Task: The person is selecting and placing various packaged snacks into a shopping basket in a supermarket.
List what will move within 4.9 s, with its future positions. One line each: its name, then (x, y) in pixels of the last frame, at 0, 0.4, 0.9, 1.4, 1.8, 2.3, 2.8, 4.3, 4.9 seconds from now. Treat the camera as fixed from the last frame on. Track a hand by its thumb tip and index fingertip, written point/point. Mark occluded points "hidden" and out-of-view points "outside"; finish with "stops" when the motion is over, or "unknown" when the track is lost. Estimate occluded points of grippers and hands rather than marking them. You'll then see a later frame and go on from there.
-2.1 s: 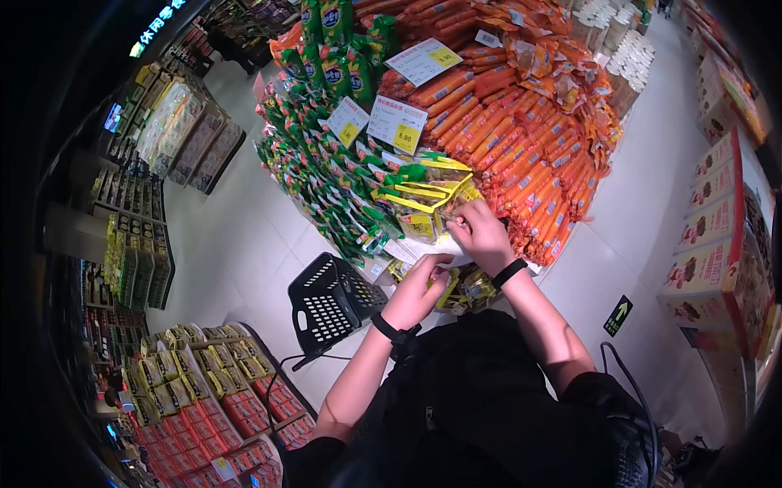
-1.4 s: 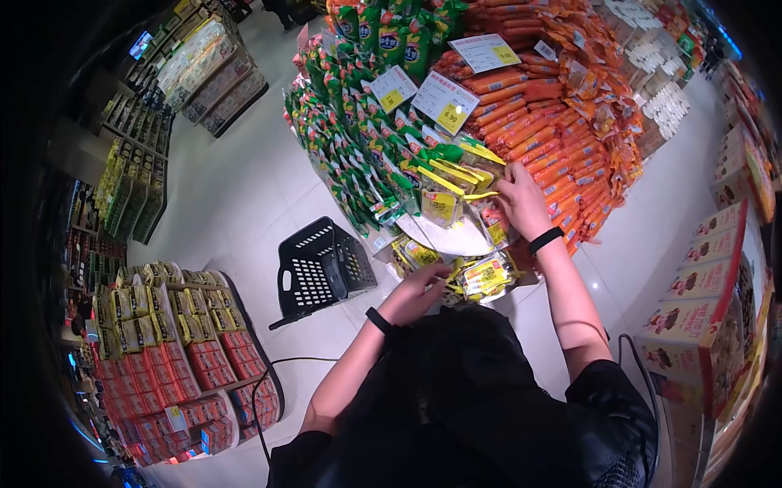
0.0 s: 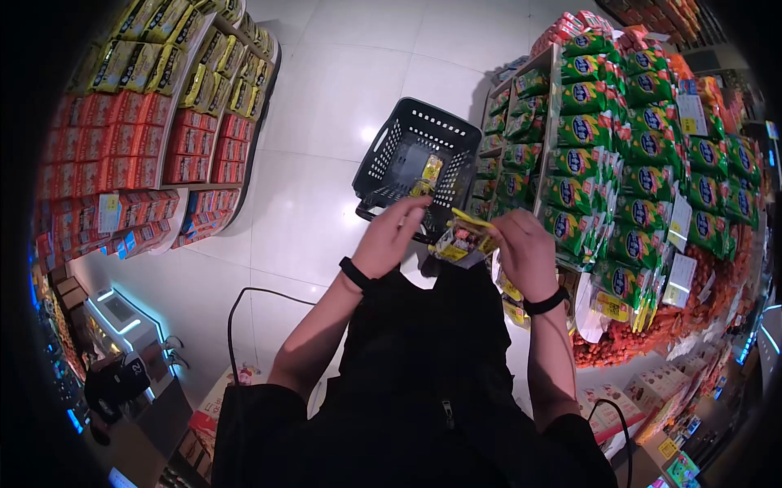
black wheeled shopping basket: (418, 162) (417, 169) (416, 165) (419, 165) (423, 157) (427, 151) (420, 133) (422, 135) (425, 143)
yellow-edged snack packet: (464, 240) (435, 140) stops
green sausage pack: (563, 253) (563, 253) (563, 253) (563, 253) (563, 253) (563, 253) (563, 253) (572, 236) (614, 213)
left hand: (420, 214)/(427, 202) (369, 205)/(359, 199) (375, 202)/(369, 192) (371, 203)/(365, 192) (376, 204)/(366, 195) (383, 190)/(371, 179) (383, 165)/(376, 165) (399, 148)/(399, 140) (372, 165)/(369, 163)
right hand: (495, 231)/(496, 225) (442, 134)/(444, 135) (434, 155)/(437, 158) (434, 189)/(438, 191) (433, 211)/(437, 213) (462, 280)/(464, 277) (579, 300)/(577, 297) (611, 235)/(609, 241) (659, 191)/(662, 203)

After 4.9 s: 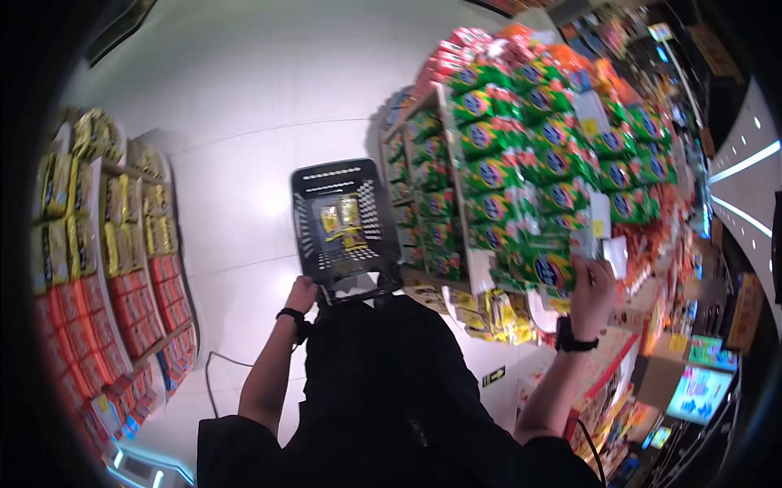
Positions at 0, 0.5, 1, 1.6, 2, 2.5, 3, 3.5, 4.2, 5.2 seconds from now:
green sausage pack: (544, 267) (369, 230) (321, 224) (329, 239) stops
green sausage pack: hidden hidden hidden hidden (522, 262) (536, 276) (523, 274) (515, 285) (463, 268) (325, 227)
left hand: (316, 284)/(310, 280) (311, 298)/(307, 294) (336, 286)/(324, 281) (336, 293)/(331, 282) (311, 284)/(307, 270) (318, 262)/(319, 248) (298, 291)/(296, 278) (306, 293)/(303, 280) (338, 286)/(331, 283) (342, 295)/(344, 288)
right hand: (581, 261)/(584, 267) (374, 218)/(384, 217) (325, 225)/(325, 224) (337, 250)/(338, 251) (411, 228)/(408, 228) (532, 282)/(542, 297) (526, 279)/(526, 285) (519, 291)/(521, 296) (490, 282)/(491, 286) (337, 230)/(338, 232)

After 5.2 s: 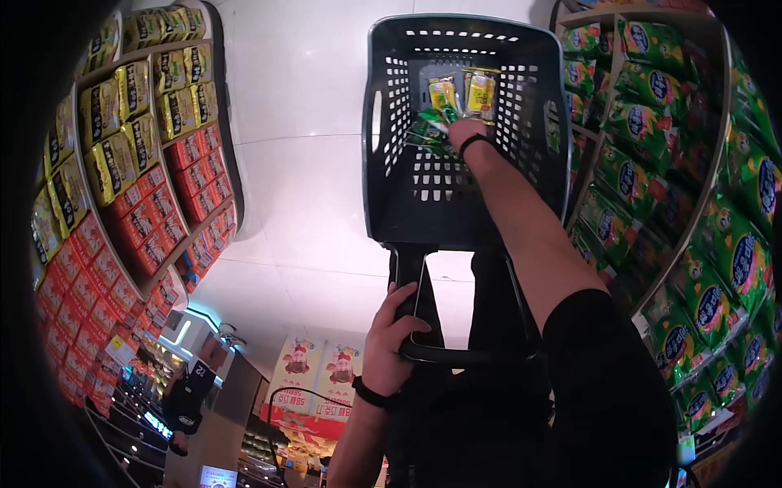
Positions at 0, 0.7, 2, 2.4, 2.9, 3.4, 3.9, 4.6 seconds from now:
black wheeled shopping basket: (466, 134) (481, 144) (461, 139) (469, 144) (473, 143) (475, 120) (474, 41) outside
green sausage pack: (436, 124) (470, 138) (470, 138) (470, 138) (470, 138) hidden hidden hidden
green sausage pack: (668, 358) (668, 358) (629, 449) (529, 271) (476, 129) (466, 39) stops
left hand: (419, 334)/(426, 329) (457, 375)/(471, 351) (409, 365)/(434, 345) (415, 374)/(440, 362) (419, 357)/(443, 340) (447, 354)/(460, 339) (462, 273)/(468, 245) unknown
right hand: (456, 133)/(457, 134) (646, 395)/(652, 382) (632, 483)/(632, 484) (577, 345)/(587, 338) (489, 166)/(488, 165) (533, 307)/(531, 295) (560, 292)/(572, 249) unknown

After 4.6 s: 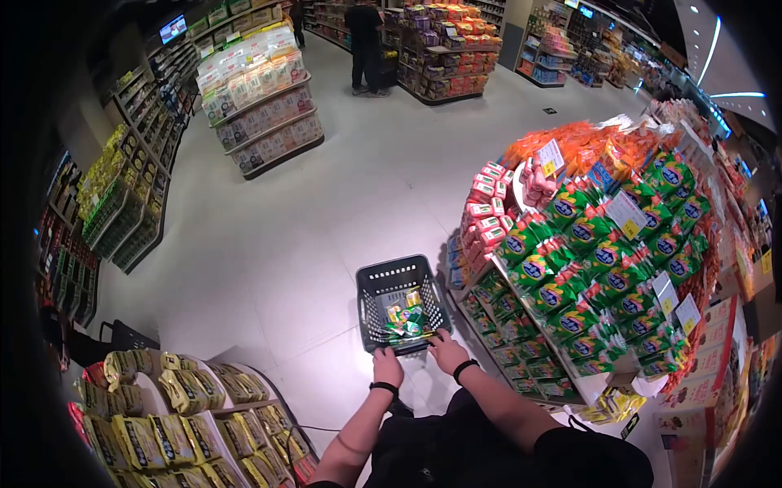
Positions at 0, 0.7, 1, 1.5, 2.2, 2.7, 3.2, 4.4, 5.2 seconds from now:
black wheeled shopping basket: (400, 305) (393, 236) (401, 205) (413, 163) (440, 134) (468, 131) (485, 126) (493, 128) (502, 112)
orange and blue snack bag: hidden hidden hidden hidden (517, 161) (517, 161) (522, 161) (530, 125) (544, 123)
left hand: (395, 363)/(390, 350) (386, 281)/(377, 280) (389, 237)/(374, 243) (398, 184)/(389, 190) (418, 147)/(412, 148) (442, 131)/(437, 130) (466, 126)/(459, 128) (471, 123)/(463, 123) (490, 111)/(489, 115)
right hand: (428, 351)/(431, 341) (389, 273)/(398, 274) (391, 230)/(399, 233) (400, 177)/(409, 183) (418, 138)/(425, 147) (478, 124)/(478, 128) (528, 133)/(532, 134) (540, 94)/(542, 96) (549, 96)/(549, 96)

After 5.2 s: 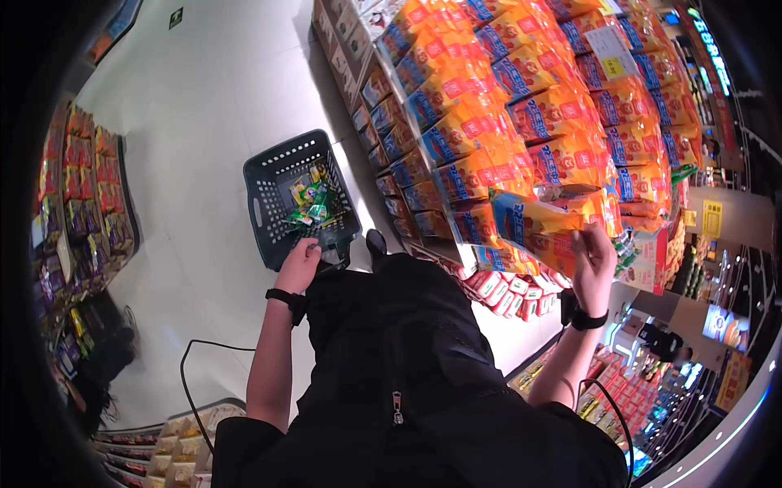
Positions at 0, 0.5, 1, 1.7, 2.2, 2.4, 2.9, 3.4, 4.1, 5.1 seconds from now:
black wheeled shopping basket: (302, 201) (296, 201) (258, 206) (261, 192) (297, 195) (311, 201) (338, 206) (300, 200) (257, 199) (300, 195)
orange and blue snack bag: (540, 228) (469, 231) (300, 205) (286, 206) stops
orange and blue snack bag: (511, 257) (511, 257) (511, 257) (511, 257) (511, 257) (511, 257) (498, 230) (482, 243) (283, 198) (287, 196)
left hand: (319, 249)/(315, 244) (289, 264)/(290, 269) (286, 264)/(286, 270) (287, 266)/(285, 270) (292, 264)/(292, 270) (289, 265)/(291, 271) (341, 255)/(333, 256) (291, 280)/(282, 272) (296, 276)/(282, 277) (294, 277)/(291, 283)
right hand: (576, 235)/(580, 239) (497, 231)/(497, 229) (295, 202)/(300, 202) (282, 231)/(284, 232) (378, 223)/(378, 219) (476, 250)/(476, 243) (520, 242)/(517, 240) (525, 257)/(523, 256) (278, 195)/(281, 193) (346, 224)/(344, 220)

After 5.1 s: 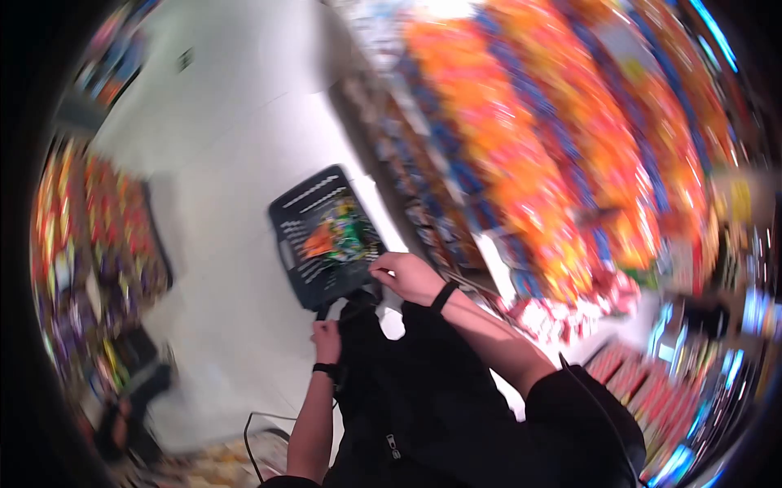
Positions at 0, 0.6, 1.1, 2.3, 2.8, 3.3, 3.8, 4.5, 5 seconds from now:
black wheeled shopping basket: (329, 238) (347, 243) (341, 243) (301, 233) (307, 224) (304, 211) (257, 160) (238, 102) (222, 84)
orange and blue snack bag: (550, 281) (572, 274) (595, 295) (305, 212) (281, 197) stops
left hand: (329, 320)/(327, 325) (314, 308)/(312, 313) (329, 314)/(317, 313) (324, 321)/(316, 310) (321, 319)/(316, 307) (300, 292)/(299, 284) (241, 208)/(245, 211) (235, 119)/(231, 134) (203, 119)/(197, 128)
right hand: (376, 274)/(374, 270) (578, 297)/(582, 294) (610, 310)/(611, 308) (312, 211)/(320, 208) (335, 231)/(338, 232) (366, 240)/(373, 241) (395, 270)/(396, 266) (370, 137)/(373, 142) (344, 73)/(347, 78)

